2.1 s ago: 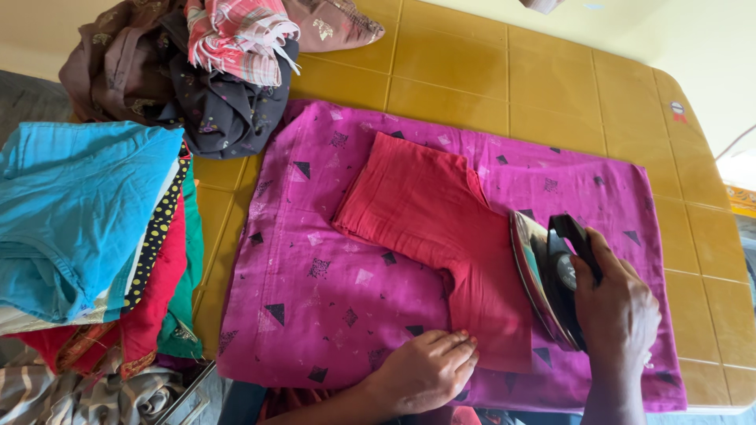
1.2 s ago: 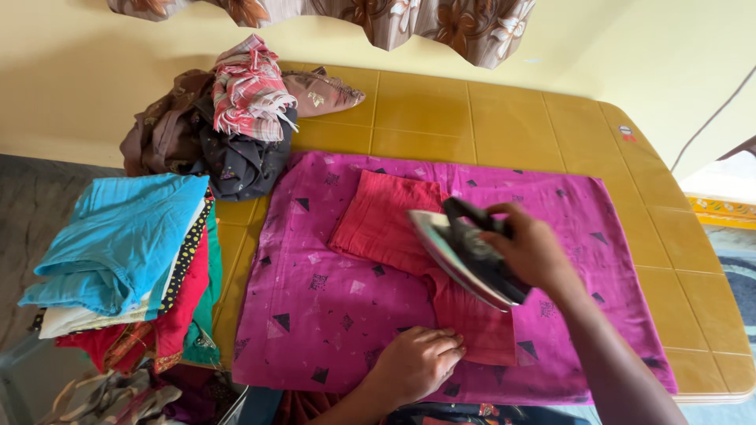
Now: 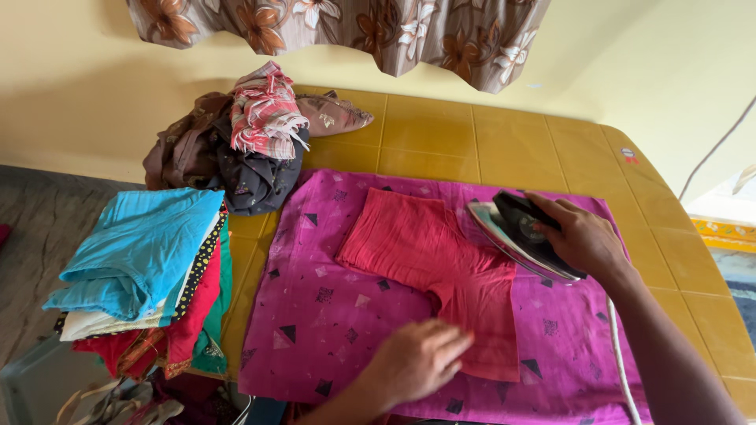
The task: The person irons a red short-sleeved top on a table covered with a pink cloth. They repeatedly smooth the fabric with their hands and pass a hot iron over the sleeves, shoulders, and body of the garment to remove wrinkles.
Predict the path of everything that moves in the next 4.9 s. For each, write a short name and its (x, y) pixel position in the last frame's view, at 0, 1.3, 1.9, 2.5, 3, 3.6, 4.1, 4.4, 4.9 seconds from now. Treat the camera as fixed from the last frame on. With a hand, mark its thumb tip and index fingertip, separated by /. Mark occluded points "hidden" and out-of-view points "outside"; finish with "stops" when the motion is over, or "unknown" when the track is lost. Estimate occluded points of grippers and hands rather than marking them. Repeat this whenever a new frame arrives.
black and silver clothes iron: (526, 237) (419, 221) (405, 238) (438, 228) (447, 248) (471, 302) (462, 334) (472, 285) (505, 296)
left hand: (459, 366)/(464, 338) (361, 247)/(345, 241) (348, 266)/(343, 247) (348, 261)/(342, 245) (392, 210)/(404, 196) (404, 214)/(402, 185) (404, 217)/(399, 186) (412, 224)/(404, 192) (413, 226)/(405, 194)
right hand: (534, 228)/(527, 192) (429, 211)/(419, 182) (418, 227)/(404, 199) (449, 211)/(451, 181) (456, 233)/(453, 201) (488, 291)/(492, 257) (482, 329)/(471, 292) (490, 279)/(501, 235) (526, 289)/(541, 253)

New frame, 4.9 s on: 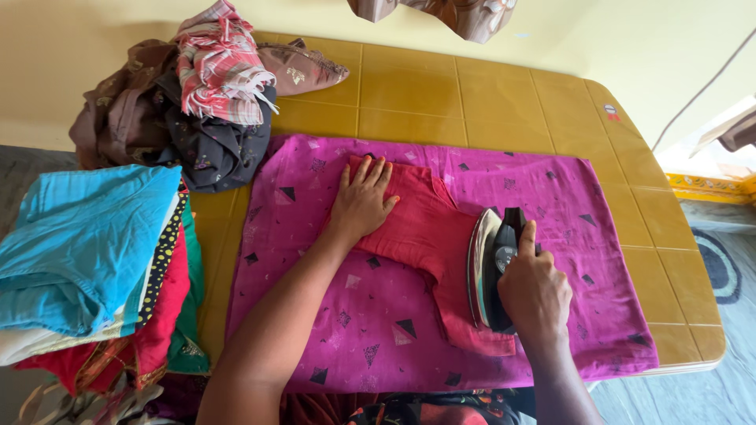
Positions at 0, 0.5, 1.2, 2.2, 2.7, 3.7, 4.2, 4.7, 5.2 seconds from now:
black and silver clothes iron: (496, 269) (508, 249) (599, 199) (593, 178) (604, 238) (609, 250) (598, 163) (596, 162) (591, 156)
right hand: (518, 262)/(533, 224) (532, 237)/(543, 190) (594, 226)/(613, 216) (586, 211)/(604, 208) (589, 284)/(614, 266) (573, 283)/(598, 285) (570, 198)/(593, 195) stops

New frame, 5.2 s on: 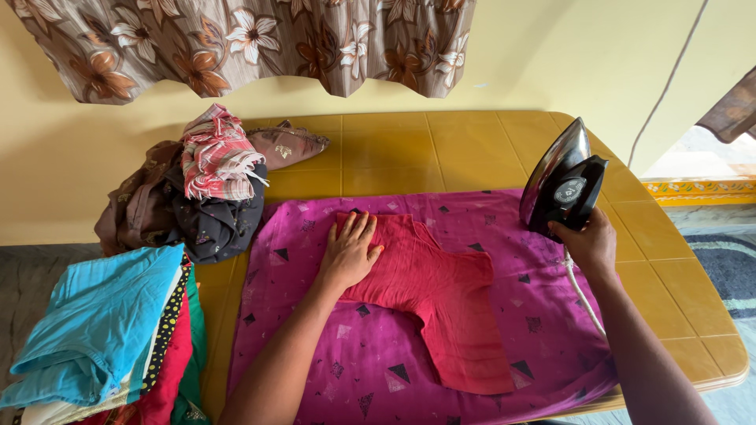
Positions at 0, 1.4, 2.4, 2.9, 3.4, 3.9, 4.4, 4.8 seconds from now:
red short-sleeved top: (428, 281) (416, 296) (416, 285) (418, 279) (439, 106) (431, 292) (426, 288) (429, 279)
left hand: (381, 247)/(371, 215) (368, 239)/(362, 217) (361, 234)/(342, 214) (365, 236)/(375, 198) (430, 162)/(477, 146) (466, 411)/(504, 414) (369, 208)/(355, 209) (373, 194)/(362, 178)
right hand: (552, 226)/(571, 217) (524, 205)/(555, 180) (566, 210)/(567, 207) (565, 210)/(567, 204) (563, 210)/(565, 203) (563, 210)/(565, 204) (565, 205)/(567, 200) (564, 197)/(564, 196)

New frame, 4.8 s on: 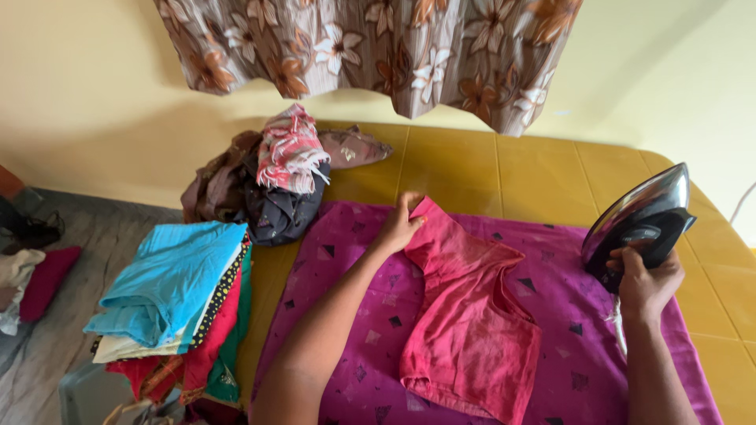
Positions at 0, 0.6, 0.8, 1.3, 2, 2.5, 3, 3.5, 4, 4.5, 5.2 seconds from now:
black and silver clothes iron: (639, 224) (636, 229) (635, 233) (637, 231) (638, 233) (646, 233) (582, 253) (483, 355) (480, 346) (461, 353) (460, 328)
red short-sleeved top: (469, 307) (464, 333) (459, 316) (462, 317) (464, 314) (470, 318) (469, 304) stops
left hand: (425, 213)/(418, 196) (510, 318)/(509, 312) (527, 340)/(524, 334) (530, 366)/(537, 373) outside/(510, 421) outside outside/(442, 402) outside/(443, 409) outside/(442, 408) outside/(444, 412) outside/(439, 402)
right hand: (631, 249)/(632, 248) (627, 252)/(631, 249) (627, 254)/(630, 250) (628, 254)/(631, 251) (643, 269)/(665, 258) (647, 263)/(661, 262) (608, 269)/(613, 272) (501, 355)/(479, 325) (505, 345)/(485, 319) (478, 357)/(458, 326) (460, 311)/(462, 282)

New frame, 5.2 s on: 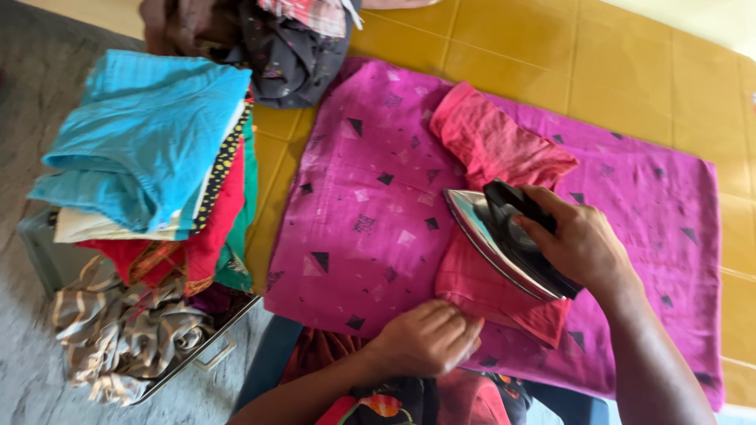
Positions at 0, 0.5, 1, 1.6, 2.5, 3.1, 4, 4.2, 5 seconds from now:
black and silver clothes iron: (510, 240) (506, 270) (562, 268) (547, 244) (602, 242) (609, 196) (593, 194) (578, 193) (572, 182)
left hand: (475, 339)/(476, 314) (439, 304)/(447, 286) (450, 304)/(445, 289) (508, 317)/(502, 308) (594, 285)/(594, 237) (598, 224)/(592, 171) (583, 196)/(623, 126) (601, 183)/(612, 124) (606, 189)/(588, 182)
right hand: (518, 221)/(525, 186) (522, 271)/(514, 237) (580, 251)/(593, 206) (566, 218)/(594, 170) (585, 176)/(582, 163) (586, 197)/(583, 175) (567, 242)/(562, 210) (567, 253)/(570, 232) (555, 245)/(569, 233)

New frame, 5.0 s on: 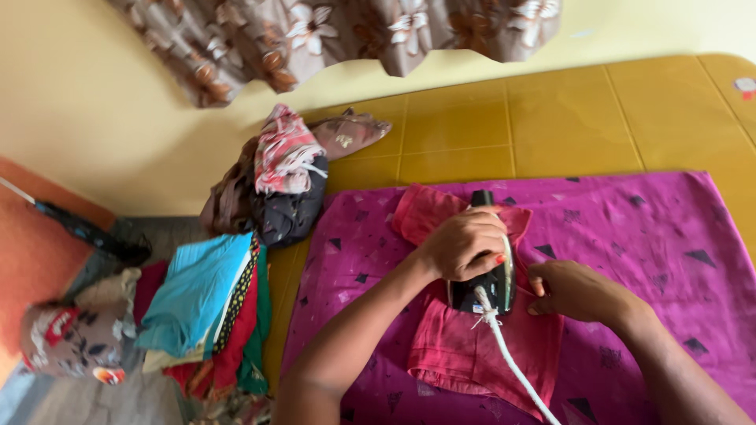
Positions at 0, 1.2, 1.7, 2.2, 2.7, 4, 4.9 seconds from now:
black and silver clothes iron: (482, 260) (445, 234) (435, 219) (440, 205) (464, 231) (447, 218) (445, 222)
left hand: (506, 259)/(503, 253) (472, 223)/(463, 219) (442, 187)/(439, 174) (396, 223)/(407, 218) (391, 221)/(404, 217) (388, 218)/(389, 209) (406, 224)/(401, 206)
right hand: (531, 311)/(544, 296) (543, 299)/(560, 292) (549, 280)/(551, 271) (444, 199)/(458, 171) (477, 218)/(458, 191) (453, 197)/(439, 163) (447, 197)/(438, 169)

